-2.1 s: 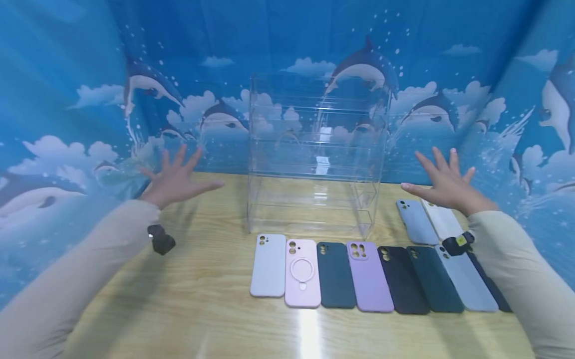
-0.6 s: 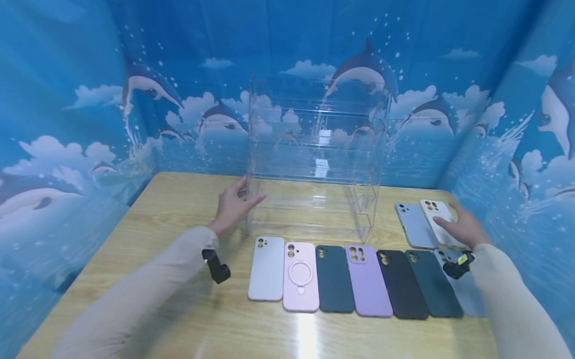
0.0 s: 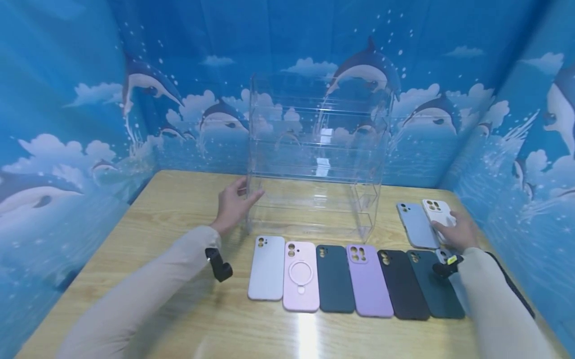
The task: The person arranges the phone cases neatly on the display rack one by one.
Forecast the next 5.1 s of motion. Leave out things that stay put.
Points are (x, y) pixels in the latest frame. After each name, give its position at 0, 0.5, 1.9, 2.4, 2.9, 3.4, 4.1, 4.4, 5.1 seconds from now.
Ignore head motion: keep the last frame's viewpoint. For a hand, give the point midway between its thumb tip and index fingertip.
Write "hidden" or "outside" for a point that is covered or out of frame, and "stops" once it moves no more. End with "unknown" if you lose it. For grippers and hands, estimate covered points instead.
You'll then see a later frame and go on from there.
white phone case with square camera cutout: (445, 222) (444, 222) (444, 177) (424, 139) (382, 101) (342, 84) (322, 59) (316, 57) (313, 62)
right hand: (445, 216) (444, 222) (443, 176) (423, 135) (380, 99) (340, 84) (317, 61) (311, 60) (309, 62)

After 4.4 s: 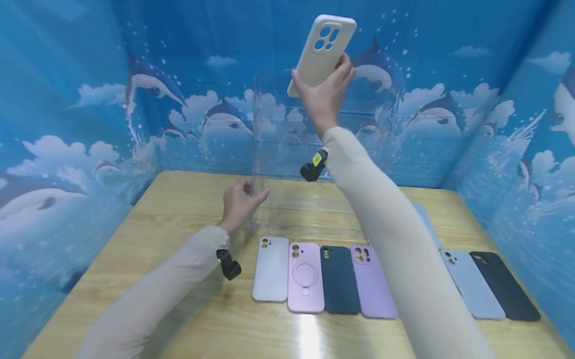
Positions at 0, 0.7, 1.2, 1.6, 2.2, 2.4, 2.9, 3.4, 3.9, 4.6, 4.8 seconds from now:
white phone case with square camera cutout: (321, 57) (318, 62) (316, 66) (314, 66) (309, 65) stops
right hand: (316, 60) (313, 62) (314, 64) (314, 65) (299, 77) (300, 79) (301, 75) (342, 72) (406, 106) (437, 183) (432, 203)

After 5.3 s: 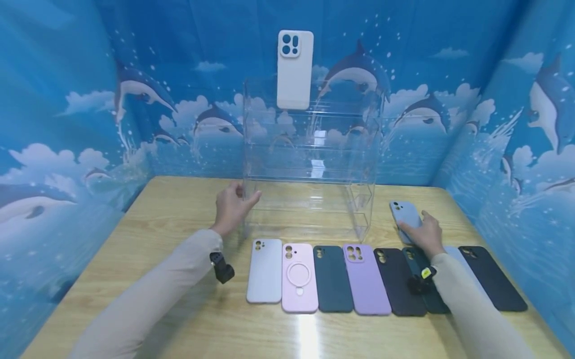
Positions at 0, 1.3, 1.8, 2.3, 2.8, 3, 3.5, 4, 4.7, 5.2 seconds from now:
light blue phone case: (410, 222) (411, 190) (417, 157) (416, 130) (398, 89) (385, 77) (360, 64) (351, 61) (348, 73) (344, 73)
right hand: (413, 216) (413, 186) (420, 151) (418, 120) (399, 81) (386, 70) (359, 59) (351, 55) (349, 66) (344, 73)

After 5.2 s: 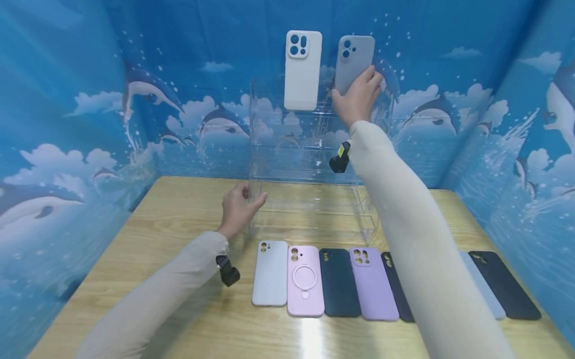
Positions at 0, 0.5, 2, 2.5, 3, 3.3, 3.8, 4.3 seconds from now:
left hand: (259, 194) (260, 194) (260, 195) (259, 195) (260, 193) (255, 185) stops
right hand: (353, 74) (352, 79) (422, 135) (464, 199) (491, 245) (496, 257) (495, 260) (498, 262)

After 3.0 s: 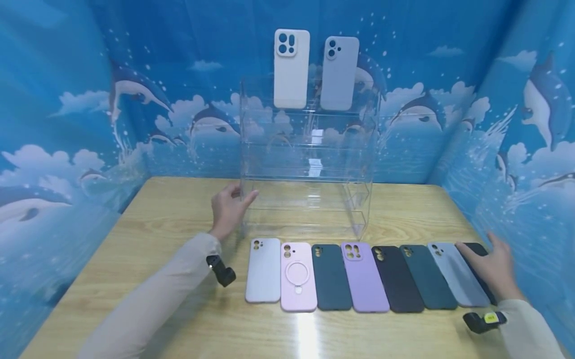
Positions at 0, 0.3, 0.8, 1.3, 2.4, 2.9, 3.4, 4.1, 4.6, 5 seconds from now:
black phone case: (485, 273) (485, 273) (485, 273) (485, 274) (479, 251) (447, 216) (411, 187) (356, 151) (322, 122) (306, 98)
left hand: (252, 191) (246, 183) stops
right hand: (475, 236) (480, 248) (480, 251) (482, 253) (475, 232) (446, 196) (412, 165) (356, 128) (321, 100) (306, 77)

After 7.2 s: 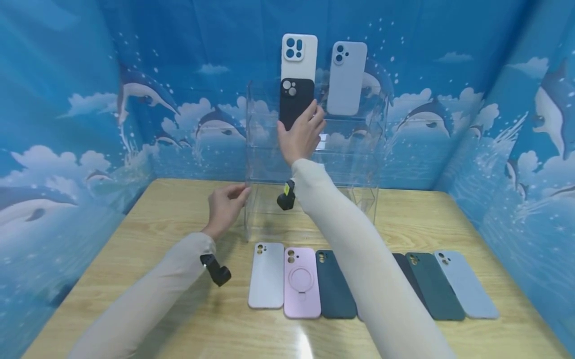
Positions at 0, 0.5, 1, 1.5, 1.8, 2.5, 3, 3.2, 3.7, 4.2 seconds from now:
light blue phone case: (466, 284) (466, 284) (466, 284) hidden hidden hidden (461, 284) (462, 284) (463, 284) (464, 267)
right hand: (297, 108) (302, 108) (329, 125) (372, 150) (409, 173) (451, 237) (462, 264) (462, 266) (462, 267) (462, 250)

